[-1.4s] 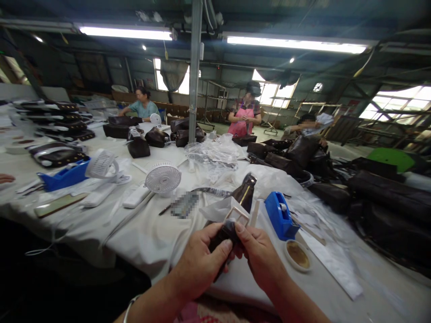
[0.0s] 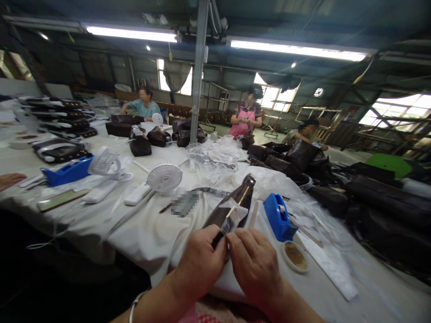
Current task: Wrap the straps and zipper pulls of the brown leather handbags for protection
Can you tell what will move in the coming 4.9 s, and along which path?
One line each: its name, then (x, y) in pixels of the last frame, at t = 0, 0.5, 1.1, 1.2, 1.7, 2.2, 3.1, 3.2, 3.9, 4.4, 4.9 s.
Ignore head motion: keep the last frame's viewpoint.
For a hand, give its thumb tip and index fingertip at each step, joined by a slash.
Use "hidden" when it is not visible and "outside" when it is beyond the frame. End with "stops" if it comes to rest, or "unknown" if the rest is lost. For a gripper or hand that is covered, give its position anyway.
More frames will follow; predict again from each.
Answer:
short translucent plastic sleeve: (232, 217) (225, 216) (217, 215) (221, 218) (229, 209) (238, 213) (226, 211) (225, 215) (215, 231) (229, 221) (219, 233)
left hand: (228, 237)/(222, 253) (222, 228)/(223, 235) (216, 223)/(215, 233) (221, 224)/(219, 236) (220, 246)/(223, 254) (222, 238)/(218, 251) (218, 219)/(221, 222) (215, 229)/(219, 231) (210, 262)/(214, 259) (228, 245)/(224, 263) (216, 264)/(221, 258)
right hand: (234, 242)/(227, 238) (235, 235)/(230, 237) (226, 235)/(222, 241) (226, 238)/(223, 246) (237, 231)/(233, 235) (237, 233)/(234, 240) (236, 230)/(233, 236) (238, 237)/(233, 240) (234, 249)/(228, 247) (238, 253)/(231, 252) (232, 266)/(228, 270)

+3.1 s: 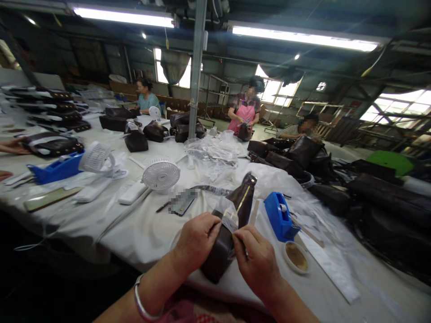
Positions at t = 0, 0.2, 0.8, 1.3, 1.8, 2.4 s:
short translucent plastic sleeve: (227, 216) (225, 220) (214, 241) (230, 228) (219, 242) (231, 239)
left hand: (218, 225)/(221, 228) (215, 237)/(219, 239) (209, 278)/(214, 275) (229, 257)/(224, 278) (215, 277)/(221, 271) (231, 249)/(228, 256)
right hand: (238, 238)/(234, 244) (240, 247)/(235, 250) (236, 261)/(230, 258) (241, 267)/(233, 265) (234, 282)/(229, 285) (231, 305)/(221, 299)

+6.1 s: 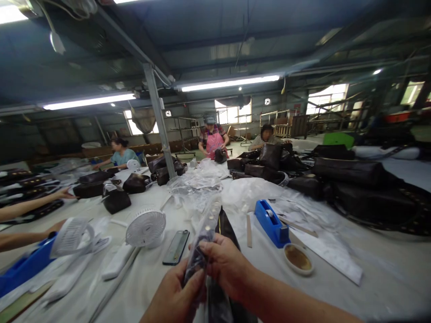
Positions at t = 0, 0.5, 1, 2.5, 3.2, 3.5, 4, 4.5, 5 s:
brown leather handbag with studded strap: (226, 269) (233, 273) (232, 263) (224, 251) (223, 243) (220, 239) (223, 247) (219, 251) (221, 255)
long translucent plastic sleeve: (203, 238) (204, 257) (200, 238) (190, 197) (194, 189) (184, 194) (184, 183) (186, 222) (187, 225)
right hand: (200, 243)/(199, 243) (213, 200)/(210, 204) (228, 204)/(226, 214) (224, 204)/(223, 199) (222, 203)/(222, 205) (225, 197)/(223, 197) (220, 199)/(218, 202) (216, 202)/(215, 205) (216, 203)/(215, 206)

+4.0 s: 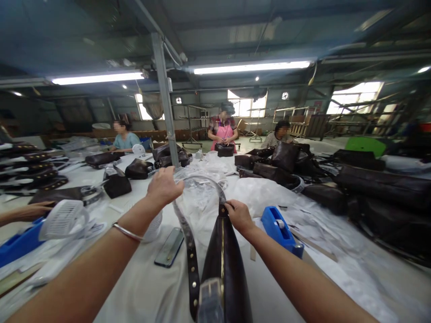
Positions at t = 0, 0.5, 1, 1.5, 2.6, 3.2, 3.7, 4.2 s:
brown leather handbag with studded strap: (225, 269) (219, 273) (221, 280) (221, 282) (222, 283) (221, 281) (227, 278) (231, 297)
long translucent plastic sleeve: (185, 179) (183, 226) (184, 231) (183, 234) (183, 238) (186, 219) (201, 211) (213, 224)
left hand: (190, 181)/(187, 171) (207, 207)/(208, 211) (215, 210)/(210, 212) (215, 211)/(210, 214) (213, 211)/(210, 214) (210, 216)/(211, 218) (213, 216)/(214, 217) (223, 222)/(217, 226)
right hand: (226, 204)/(223, 207) (221, 208)/(219, 211) (221, 209)/(219, 213) (222, 211)/(218, 213) (201, 295)/(197, 297) (209, 203)/(207, 212) (213, 201)/(212, 195) (245, 245)/(243, 241)

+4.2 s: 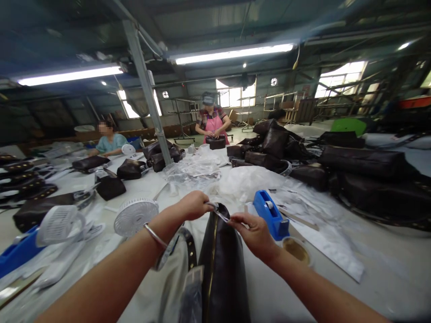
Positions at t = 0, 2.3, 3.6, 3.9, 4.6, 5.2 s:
brown leather handbag with studded strap: (221, 267) (201, 294) (178, 283) (167, 291) (208, 291) (200, 306)
long translucent plastic sleeve: (202, 211) (169, 257) (170, 248) (158, 248) (172, 210) (173, 211)
left hand: (212, 208)/(207, 213) (175, 273)/(176, 271) (161, 270)/(157, 293) (157, 267)/(151, 292) (159, 212)/(170, 203) (174, 234)/(179, 199)
right hand: (231, 224)/(229, 222) (230, 276)/(228, 280) (164, 264)/(161, 263) (187, 254)/(182, 230) (211, 209)/(209, 207) (188, 202)/(175, 196)

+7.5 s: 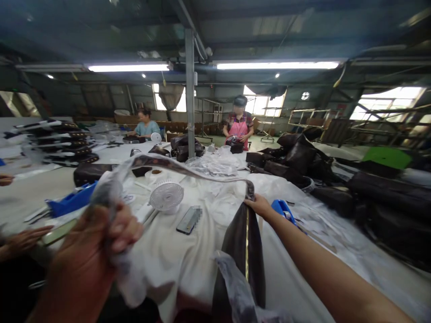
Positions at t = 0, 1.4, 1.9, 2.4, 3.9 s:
brown leather handbag with studded strap: (241, 260) (243, 245) (246, 247) (242, 240) (260, 246)
long translucent plastic sleeve: (165, 163) (215, 188) (215, 193) (219, 194) (234, 199)
left hand: (153, 203)/(170, 212) (219, 233)/(218, 235) (225, 244)/(223, 255) (224, 254)/(233, 254) (235, 251)/(232, 247)
right hand: (247, 199)/(248, 199) (226, 242)/(223, 245) (234, 239)/(223, 240) (220, 251)/(223, 254) (237, 267)/(238, 269)

